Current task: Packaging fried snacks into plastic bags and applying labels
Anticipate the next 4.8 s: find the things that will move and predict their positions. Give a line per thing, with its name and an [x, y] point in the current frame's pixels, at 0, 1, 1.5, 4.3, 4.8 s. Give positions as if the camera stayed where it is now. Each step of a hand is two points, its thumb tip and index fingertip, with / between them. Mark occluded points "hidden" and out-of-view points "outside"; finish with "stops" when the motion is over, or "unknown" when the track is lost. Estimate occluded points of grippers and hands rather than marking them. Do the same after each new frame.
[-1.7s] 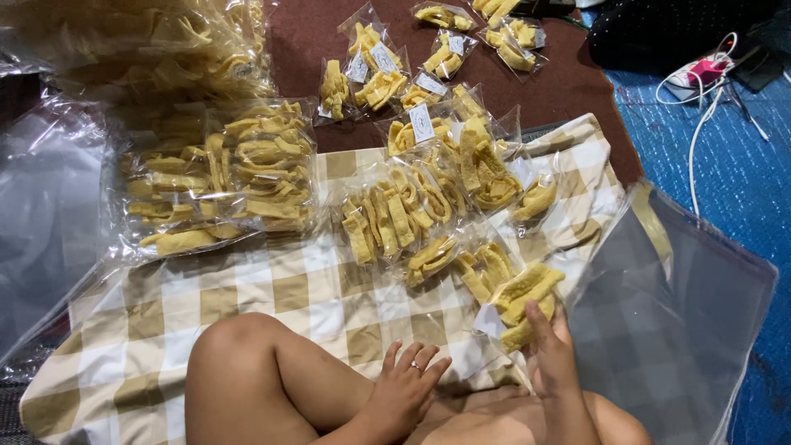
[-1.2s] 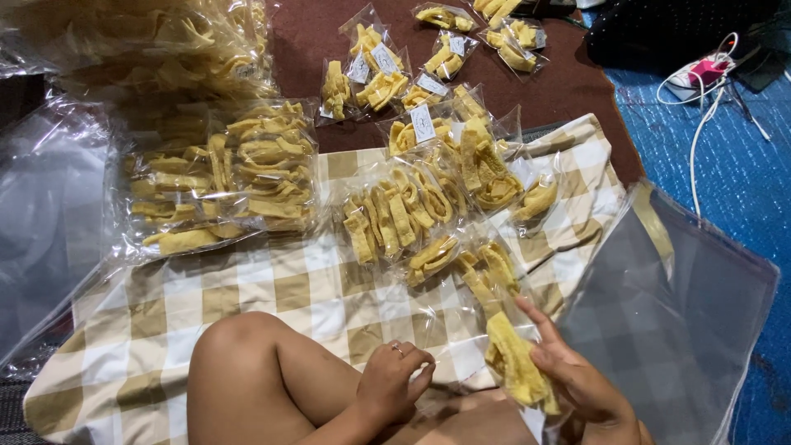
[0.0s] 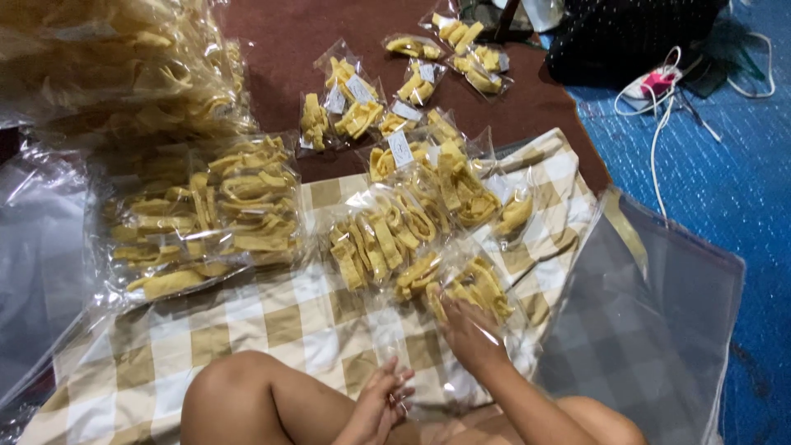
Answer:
labelled packet of long snack strips: [454, 173] [454, 173] [454, 173] [460, 175] [520, 154]
left hand: [396, 367]/[395, 361] [406, 388]/[417, 371] [409, 390]/[411, 366] unknown
right hand: [442, 322]/[436, 287] [445, 313]/[437, 295] [470, 357]/[418, 324] [466, 183]/[488, 161] [515, 154]/[540, 152]

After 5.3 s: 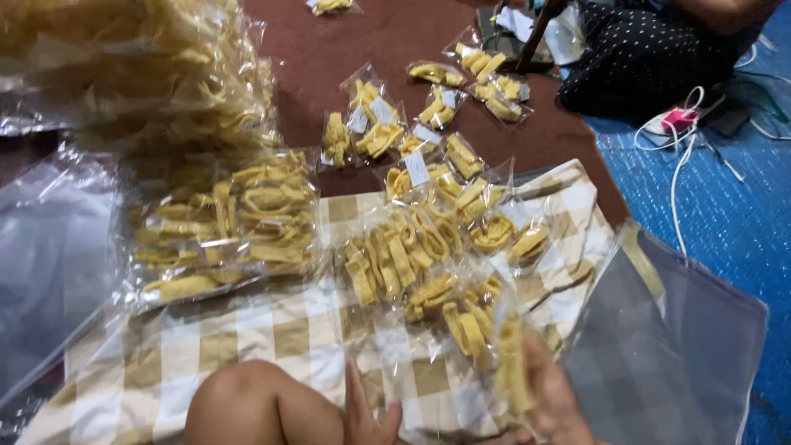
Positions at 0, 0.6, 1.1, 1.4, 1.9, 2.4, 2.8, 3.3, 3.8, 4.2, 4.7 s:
labelled packet of long snack strips: [512, 355] [432, 387] [412, 377] [426, 392] [420, 398] [400, 368] [417, 362] [422, 370] [409, 394] [409, 395] [428, 374]
left hand: [399, 406]/[358, 364] [436, 426]/[405, 367] [420, 407]/[403, 374] [422, 411]/[417, 373] [422, 403]/[417, 384] [398, 383]/[394, 367] [410, 391]/[406, 370] [413, 398]/[415, 379] [395, 384]/[384, 353] [391, 377]/[391, 360] [422, 408]/[402, 370]
right hand: [532, 332]/[514, 336] [438, 378]/[443, 357] [442, 380]/[432, 368] [444, 377]/[439, 358] [438, 380]/[432, 363] [426, 390]/[421, 379] [451, 371]/[444, 358] [447, 375]/[442, 372] [433, 389]/[426, 385] [437, 382]/[432, 386] [460, 367]/[453, 378]

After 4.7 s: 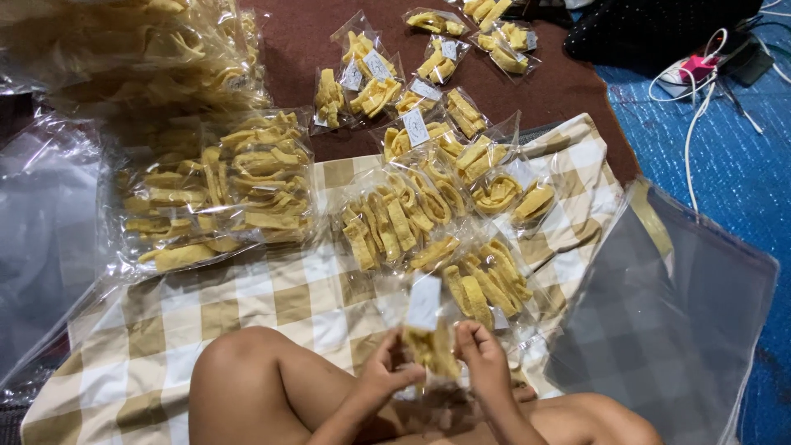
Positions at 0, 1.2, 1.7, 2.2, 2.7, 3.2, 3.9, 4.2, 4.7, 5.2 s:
labelled packet of long snack strips: [429, 334] [410, 296] [448, 333] [421, 345] [417, 359] [409, 357] [428, 310] [411, 324] [434, 308] [411, 323]
left hand: [422, 366]/[403, 330] [418, 353]/[421, 337] [431, 378]/[435, 355] [417, 356]/[420, 347] [404, 346]/[404, 327] [392, 337]/[399, 329] [407, 346]/[410, 331] [414, 349]/[413, 330] stops
right hand: [461, 326]/[454, 337] [468, 323]/[462, 320] [467, 338]/[458, 312] [426, 357]/[433, 323] [417, 364]/[420, 334] [417, 366]/[426, 324] [441, 341]/[437, 327] [429, 347]/[433, 320] [444, 336]/[455, 310] [433, 350]/[436, 325]

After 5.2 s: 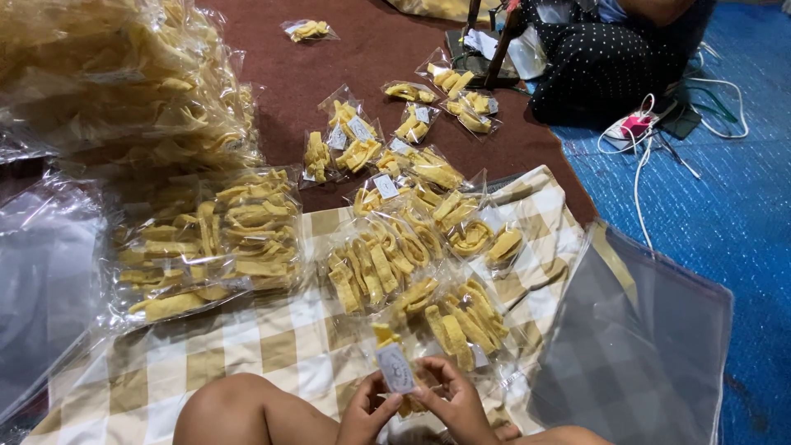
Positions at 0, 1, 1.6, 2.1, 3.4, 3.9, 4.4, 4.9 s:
labelled packet of long snack strips: [394, 365] [401, 377] [400, 377] [411, 367] [410, 389] [408, 388] [512, 327] [501, 325]
left hand: [398, 395]/[392, 373] [404, 402]/[396, 391] [404, 400]/[397, 389] [407, 410]/[401, 389] [411, 418]/[411, 403] [403, 407]/[402, 402] outside/[424, 400] [418, 433]/[414, 430]
right hand: [415, 389]/[418, 365] [403, 404]/[417, 365] [402, 402]/[416, 363] [420, 382]/[425, 357] [419, 390]/[415, 375] [410, 402]/[414, 367] [520, 341]/[504, 340] [512, 344]/[495, 341]

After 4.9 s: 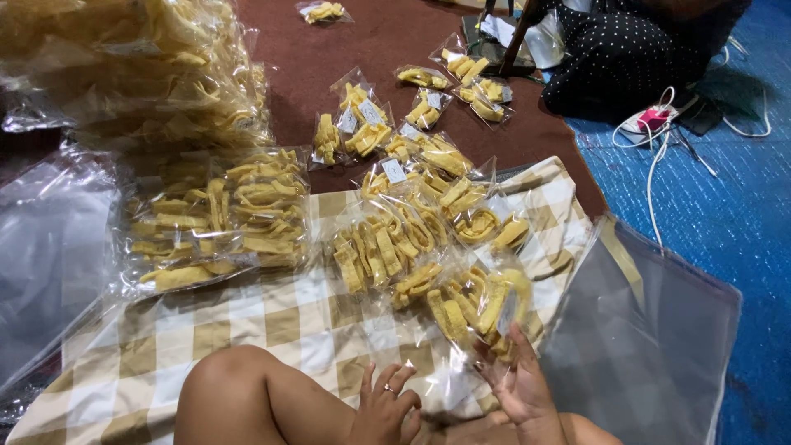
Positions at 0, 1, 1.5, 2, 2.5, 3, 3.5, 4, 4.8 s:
labelled packet of long snack strips: [503, 311] [467, 420] [469, 426] [477, 389] [440, 337] [431, 328] [440, 322] [438, 318] [429, 330]
left hand: [416, 413]/[412, 410] [408, 396]/[407, 394] [414, 419]/[418, 401] [421, 406]/[421, 401] [425, 414]/[424, 403] [396, 375]/[408, 377] [399, 388]/[415, 382] [401, 388]/[416, 386] [392, 370]/[408, 374]
right hand: [513, 330]/[496, 328] [490, 420]/[467, 400] [500, 426]/[472, 411] [488, 395]/[477, 365] [442, 371]/[438, 326] [422, 367]/[409, 328] [429, 354]/[422, 315] [454, 349]/[408, 318] [491, 408]/[497, 382]

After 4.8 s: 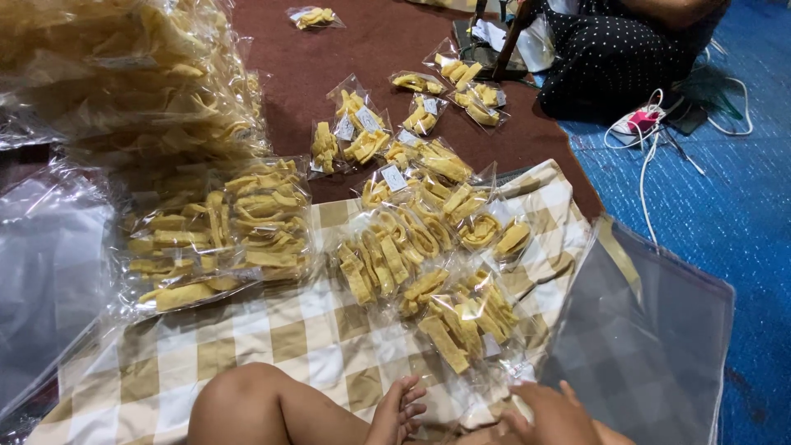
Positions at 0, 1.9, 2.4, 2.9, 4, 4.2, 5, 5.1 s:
labelled packet of curled snack strips: [478, 231] [387, 369] [417, 407] [427, 398] [405, 371] [412, 379] [439, 402] [442, 406]
left hand: [402, 378]/[417, 380] [392, 383]/[397, 379] [432, 428]/[416, 377] [430, 425]/[424, 387] [406, 390]/[402, 376] [411, 397]/[405, 371] [433, 429]/[428, 393] [438, 441]/[431, 397]
right hand: [504, 413]/[508, 386] [429, 411]/[433, 409] [438, 388]/[436, 370] [449, 374]/[442, 364] [438, 382]/[428, 372] [470, 361]/[458, 379] [461, 371]/[459, 361] [467, 364]/[459, 360]

